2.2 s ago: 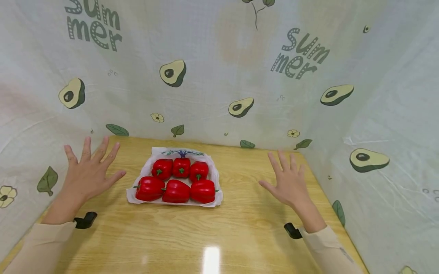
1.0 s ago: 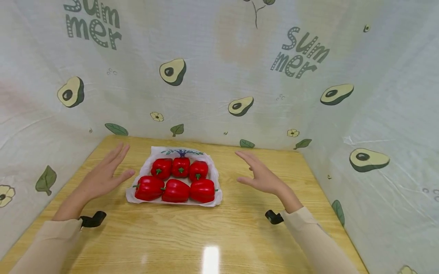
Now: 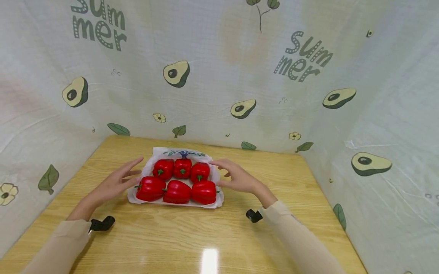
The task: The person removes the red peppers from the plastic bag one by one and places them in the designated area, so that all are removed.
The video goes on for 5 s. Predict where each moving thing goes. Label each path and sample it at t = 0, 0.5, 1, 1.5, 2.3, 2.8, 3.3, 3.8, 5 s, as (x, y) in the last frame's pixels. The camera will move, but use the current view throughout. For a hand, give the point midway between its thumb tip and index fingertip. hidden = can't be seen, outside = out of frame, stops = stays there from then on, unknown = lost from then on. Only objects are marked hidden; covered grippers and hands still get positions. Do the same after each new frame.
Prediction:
left hand: (139, 170) (141, 175) (142, 177) (141, 177) (140, 178) (140, 178) (140, 178) (141, 178) (142, 183)
right hand: (213, 175) (209, 184) (206, 192) (208, 194) (208, 195) (210, 194) (209, 195) (206, 195) (212, 192)

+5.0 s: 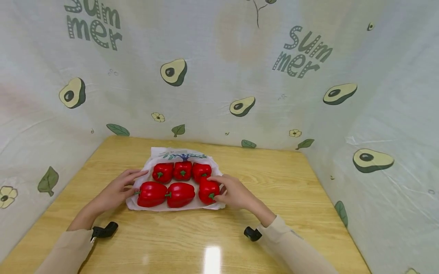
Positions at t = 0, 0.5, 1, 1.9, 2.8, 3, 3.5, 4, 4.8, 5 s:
red bell pepper: (209, 191) (228, 173) (239, 163) stops
right hand: (211, 191) (231, 175) (243, 164) (242, 165) (243, 165) (243, 165) (246, 164) (240, 161) (200, 181) (192, 187)

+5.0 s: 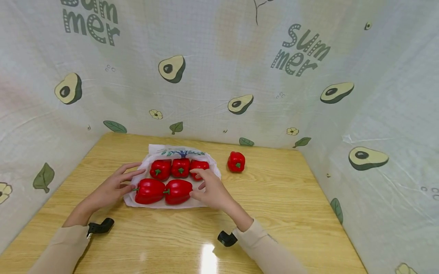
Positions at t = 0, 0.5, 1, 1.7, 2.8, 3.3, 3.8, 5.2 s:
red bell pepper: (178, 192) (178, 191) (177, 190) (178, 190) (181, 192) (185, 192) (201, 186) (258, 168)
right hand: (190, 184) (177, 192) (174, 190) (174, 190) (178, 192) (183, 192) (201, 185) (260, 167)

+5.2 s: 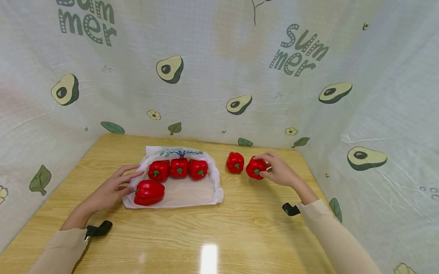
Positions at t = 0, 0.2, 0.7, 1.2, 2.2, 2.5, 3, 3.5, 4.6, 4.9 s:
right hand: (259, 168) (259, 166) (258, 163) (256, 162) (256, 164) (257, 164) (254, 162) (234, 163) (175, 183) (160, 189)

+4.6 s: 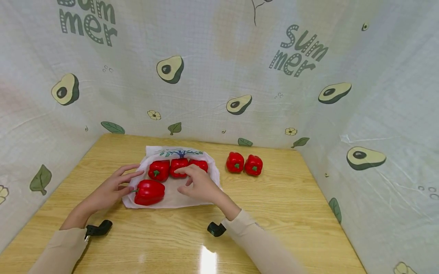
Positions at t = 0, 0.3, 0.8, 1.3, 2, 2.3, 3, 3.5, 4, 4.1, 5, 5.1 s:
red bell pepper: (150, 192) (150, 192) (148, 192) (147, 192) (148, 193) (149, 193) (155, 193) (159, 194) (163, 191) (166, 190) (228, 174) (234, 174)
right hand: (175, 182) (161, 189) (144, 192) (141, 193) (145, 191) (145, 192) (153, 192) (157, 194) (163, 191) (166, 189) (229, 174) (236, 174)

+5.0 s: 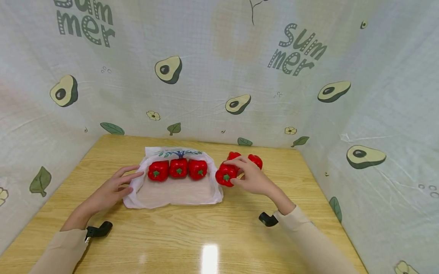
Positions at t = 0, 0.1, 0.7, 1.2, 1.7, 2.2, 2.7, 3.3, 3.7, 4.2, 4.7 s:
red bell pepper: (227, 174) (234, 174) (264, 169) (274, 165) (273, 166) stops
right hand: (229, 174) (235, 174) (268, 169) (278, 164) (278, 165) (277, 166) (279, 167) (283, 164) (271, 159) (236, 166) (205, 168)

